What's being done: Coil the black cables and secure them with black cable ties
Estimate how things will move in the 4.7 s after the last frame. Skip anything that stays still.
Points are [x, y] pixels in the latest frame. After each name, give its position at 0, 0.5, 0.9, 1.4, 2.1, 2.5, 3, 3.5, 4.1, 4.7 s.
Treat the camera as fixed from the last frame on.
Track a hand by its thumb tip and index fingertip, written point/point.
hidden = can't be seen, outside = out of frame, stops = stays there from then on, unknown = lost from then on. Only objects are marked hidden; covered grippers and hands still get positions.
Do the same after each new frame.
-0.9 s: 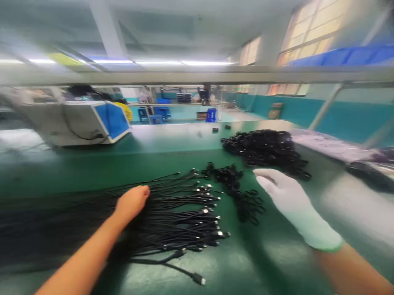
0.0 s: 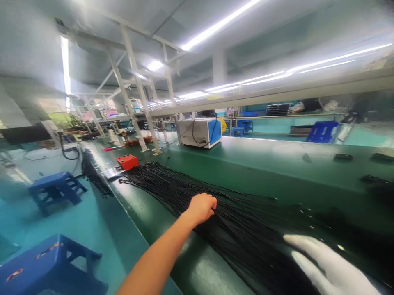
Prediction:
black USB cable: hidden [245, 228] [298, 247] outside outside outside outside outside outside outside
left hand: [215, 209]/[212, 207] [241, 224]/[241, 228] [290, 242]/[299, 251] [384, 282]/outside [302, 257]/[298, 268] unknown

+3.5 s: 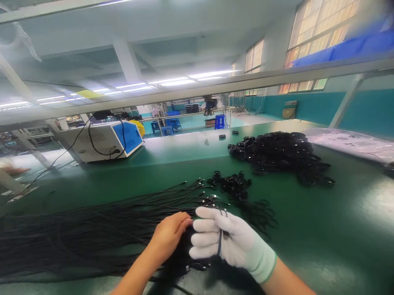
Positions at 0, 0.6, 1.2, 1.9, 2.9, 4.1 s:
black USB cable: [220, 238] [206, 268] [217, 236] [213, 247] [206, 259] [201, 277]
left hand: [190, 219]/[192, 230] [204, 242]/[200, 240] [194, 266]/[195, 273] [186, 231]/[190, 241] [188, 245]/[196, 251] [195, 247]/[194, 250]
right hand: [219, 219]/[203, 216] [210, 269]/[197, 269] [210, 221]/[199, 214] [213, 242]/[195, 231] [202, 251]/[190, 241] [194, 271]/[189, 270]

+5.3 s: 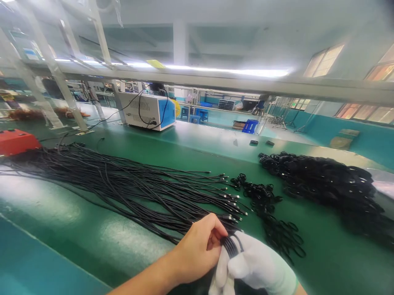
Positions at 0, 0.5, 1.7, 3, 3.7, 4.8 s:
black USB cable: [231, 247] [236, 256] [224, 262] [228, 239] [234, 237] [253, 235]
left hand: [220, 248]/[225, 239] [221, 248]/[234, 245] [220, 243]/[235, 248] [218, 223]/[222, 223] [222, 247]/[229, 240] [247, 204]/[249, 206]
right hand: [231, 268]/[225, 284] [238, 287]/[220, 280] [265, 244]/[243, 230] [223, 238]/[211, 234] [227, 236]/[217, 229] [251, 245]/[228, 223]

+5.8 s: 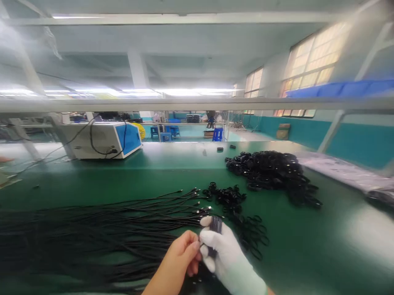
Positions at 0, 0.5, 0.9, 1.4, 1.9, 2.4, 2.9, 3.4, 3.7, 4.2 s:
black USB cable: [215, 234] [206, 238] [201, 248] [205, 244] [209, 256] [210, 259] [199, 242] [195, 246] [199, 246] [196, 245]
black cable tie loop: [199, 246] [199, 258] [199, 269] [195, 250] [204, 263] [203, 263] hidden hidden hidden hidden
right hand: [203, 233]/[202, 223] [202, 267]/[195, 239] [192, 271]/[192, 227] [200, 264]/[196, 239] [214, 280]/[197, 244] [214, 240]/[187, 260] [197, 254]/[189, 233] [192, 258]/[184, 244] [202, 238]/[190, 241] [196, 246]/[190, 243]

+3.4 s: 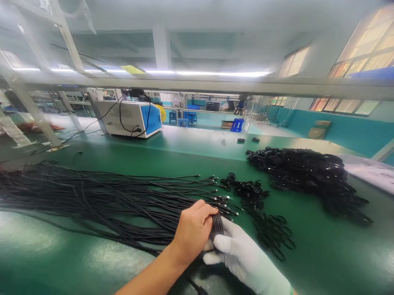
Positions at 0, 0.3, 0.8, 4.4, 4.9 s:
black USB cable: hidden hidden hidden [221, 237] [239, 220]
left hand: [206, 215]/[219, 214] [208, 215]/[217, 206] [207, 223]/[215, 211] [223, 224]/[223, 235] unknown
right hand: [215, 240]/[205, 224] [224, 224]/[210, 223] [216, 229]/[210, 224] [203, 237]/[188, 267] [280, 191]/[265, 200]

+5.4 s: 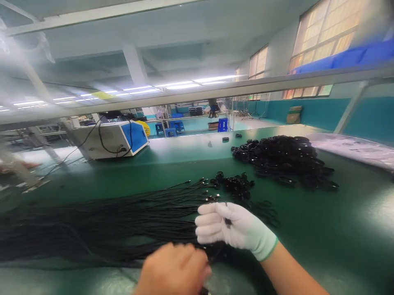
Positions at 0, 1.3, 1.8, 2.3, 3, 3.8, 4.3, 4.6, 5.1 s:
black USB cable: [217, 252] [208, 255] [208, 248] [209, 238] [199, 282] [207, 237] [193, 272] [196, 269] [203, 274]
right hand: [218, 204]/[208, 213] [210, 253]/[196, 253] [199, 237]/[191, 234] [209, 223]/[199, 218] [195, 280]/[188, 275] [199, 222]/[192, 216] [188, 258]/[182, 260] [188, 263]/[184, 262] [204, 264]/[189, 274]

